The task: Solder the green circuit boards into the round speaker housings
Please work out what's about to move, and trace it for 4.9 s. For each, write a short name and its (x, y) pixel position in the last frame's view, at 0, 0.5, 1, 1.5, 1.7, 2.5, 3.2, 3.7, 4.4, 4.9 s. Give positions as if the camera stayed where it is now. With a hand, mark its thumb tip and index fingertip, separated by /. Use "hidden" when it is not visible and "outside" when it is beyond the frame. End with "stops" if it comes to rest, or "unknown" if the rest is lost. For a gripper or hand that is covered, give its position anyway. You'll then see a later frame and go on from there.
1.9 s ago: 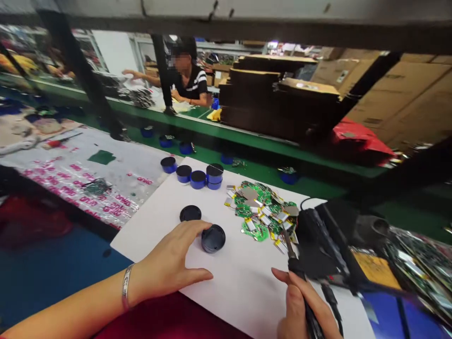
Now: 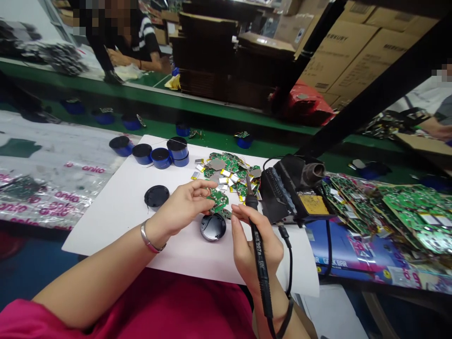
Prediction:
black soldering iron: (258, 245) (264, 241) (276, 254) (258, 269) (251, 266) (255, 264) (257, 265) (258, 263) (265, 261) (275, 275)
round blue speaker housing: (213, 227) (213, 227) (213, 226) (213, 233) stops
round green circuit board: (218, 201) (222, 212) (238, 207) (227, 220) (222, 224) (223, 226) stops
left hand: (218, 202)/(218, 187) (221, 208)/(220, 185) (208, 239)/(221, 211) (219, 248)/(217, 222) (214, 239)/(215, 244) (219, 230)/(225, 234) (220, 231)/(224, 234) (222, 232)/(224, 237) (220, 231)/(222, 235) (216, 231)/(218, 239)
right hand: (236, 221)/(239, 208) (236, 218)/(237, 208) (251, 220)/(260, 211) (238, 235)/(244, 229) (232, 241)/(236, 233) (232, 240)/(234, 228) (233, 239)/(238, 227) (234, 237)/(238, 225) (240, 240)/(249, 223) (253, 251)/(255, 236)

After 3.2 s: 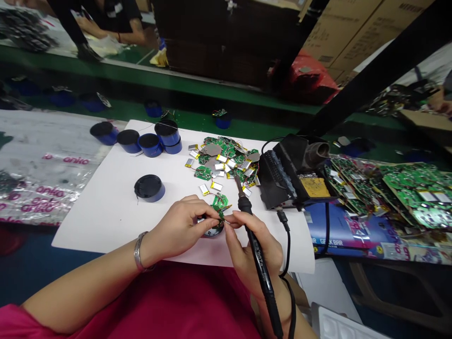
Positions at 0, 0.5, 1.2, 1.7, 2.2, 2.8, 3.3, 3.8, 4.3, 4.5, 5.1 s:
black soldering iron: (256, 252) (256, 250) (264, 248) (274, 262) (245, 259) (301, 264) (270, 304) (261, 299) (256, 298) stops
left hand: (217, 219)/(221, 222) (218, 220)/(221, 225) (217, 219)/(219, 223) (213, 220)/(215, 227) (215, 222)/(216, 230) (215, 227)/(216, 234) (212, 228)/(215, 235) stops
right hand: (231, 227)/(235, 215) (232, 225)/(235, 213) (238, 228)/(247, 211) (251, 238)/(254, 224) (228, 234)/(227, 221) (274, 251)/(279, 231) (256, 285)/(264, 291) (250, 278)/(254, 284) (244, 281)/(248, 283) (243, 279)/(245, 282) (244, 277)/(247, 288)

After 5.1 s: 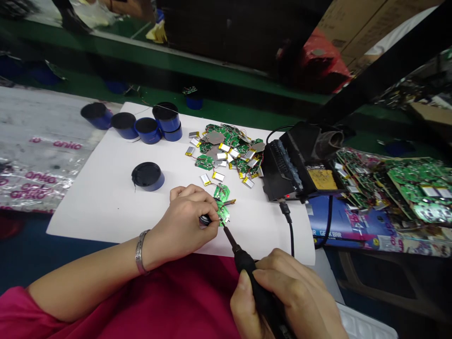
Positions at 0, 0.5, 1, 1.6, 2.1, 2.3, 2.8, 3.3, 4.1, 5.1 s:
black soldering iron: (259, 290) (284, 256) (247, 252) (244, 252) (292, 237) (315, 243) (308, 244) (309, 242) (302, 241) (297, 242)
right hand: (249, 270)/(252, 281) (256, 239)/(267, 221) (230, 227)/(228, 217) (227, 225)/(229, 215) (256, 217)/(267, 202) (270, 218)/(277, 218) (256, 227)/(269, 231) (258, 227)/(271, 231) (253, 226)/(267, 230) (251, 228)/(262, 235)

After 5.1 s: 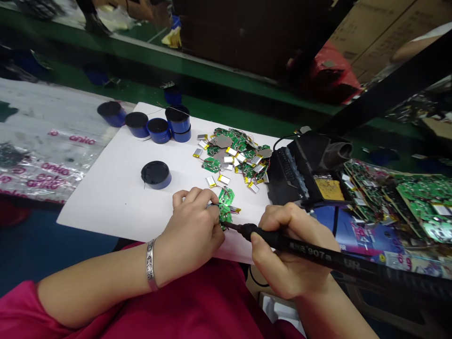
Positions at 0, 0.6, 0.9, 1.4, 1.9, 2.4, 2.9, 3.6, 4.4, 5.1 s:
black soldering iron: (304, 250) (317, 255) (310, 255) (304, 252) (307, 250) (293, 246) (281, 243) (269, 241) (268, 231) (243, 150)
round blue speaker housing: (215, 216) (215, 216) (215, 216) (215, 216) (215, 216) (215, 216) (216, 216) (223, 188) (219, 100) (191, 89)
round green circuit board: (225, 216) (224, 218) (224, 217) (225, 216) (224, 217) (225, 217) (225, 218) (230, 190) hidden hidden
left hand: (215, 223)/(215, 230) (213, 224)/(215, 232) (212, 224)/(214, 231) (214, 224)/(215, 231) (213, 223)/(214, 232) (212, 224)/(214, 232) (215, 222)/(214, 230) (228, 195)/(221, 187) (228, 87)/(222, 84) (146, 146)/(142, 153)
right hand: (256, 232)/(269, 239) (267, 228)/(275, 227) (261, 235)/(272, 238) (258, 238)/(268, 242) (259, 236)/(272, 241) (257, 222)/(260, 206) unknown

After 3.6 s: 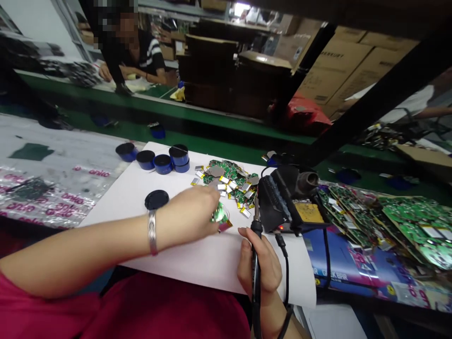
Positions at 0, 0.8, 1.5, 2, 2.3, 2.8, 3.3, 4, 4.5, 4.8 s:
black soldering iron: (256, 264) (255, 254) (231, 180) (227, 180) (226, 178) (226, 178) (225, 178) (255, 199) (282, 243) (273, 253)
round blue speaker housing: (214, 213) (212, 139) (181, 138) stops
round blue speaker housing: (156, 201) (156, 201) (156, 201) (156, 201) (156, 201) (156, 201) (156, 201) (164, 213) (199, 237) (199, 237)
left hand: (218, 220)/(212, 212) (218, 132)/(214, 130) (152, 180)/(149, 185) (150, 190)/(146, 192) (151, 195)/(147, 195) (152, 197)/(147, 198) (155, 201)/(148, 197) (161, 226)/(171, 197) (216, 214)/(213, 207) (212, 212)/(212, 215)
right hand: (244, 244)/(246, 232) (246, 239)/(254, 228) (216, 167)/(218, 165) (214, 167)/(215, 166) (212, 167)/(214, 166) (213, 168)/(214, 167) (213, 167)/(214, 165) (239, 184)/(245, 176) (260, 221)/(268, 207) (255, 229)/(255, 215)

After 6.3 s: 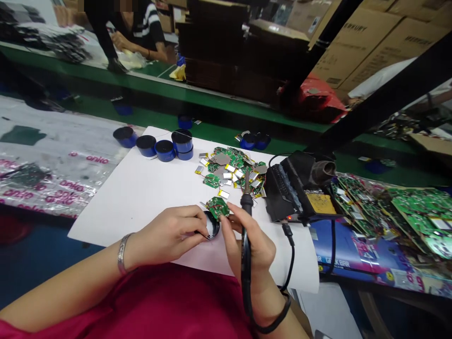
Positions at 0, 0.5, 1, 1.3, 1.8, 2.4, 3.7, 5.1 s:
black soldering iron: (246, 240) (234, 247) (251, 244) (252, 244) (245, 245) (239, 253) (265, 303) (240, 266)
round green circuit board: (218, 208) (214, 224) (214, 224) (214, 224) (214, 225) (213, 229) stops
left hand: (207, 234)/(209, 241) (211, 222)/(215, 225) (211, 223)/(217, 225) (214, 227)/(219, 228) (213, 221)/(214, 226) (211, 235)/(211, 241) stops
right hand: (226, 221)/(232, 205) (219, 236)/(219, 219) (226, 228)/(232, 214) (226, 226)/(233, 213) (223, 232)/(227, 216) (220, 240)/(221, 222) (251, 290)/(252, 288) (221, 244)/(220, 232)

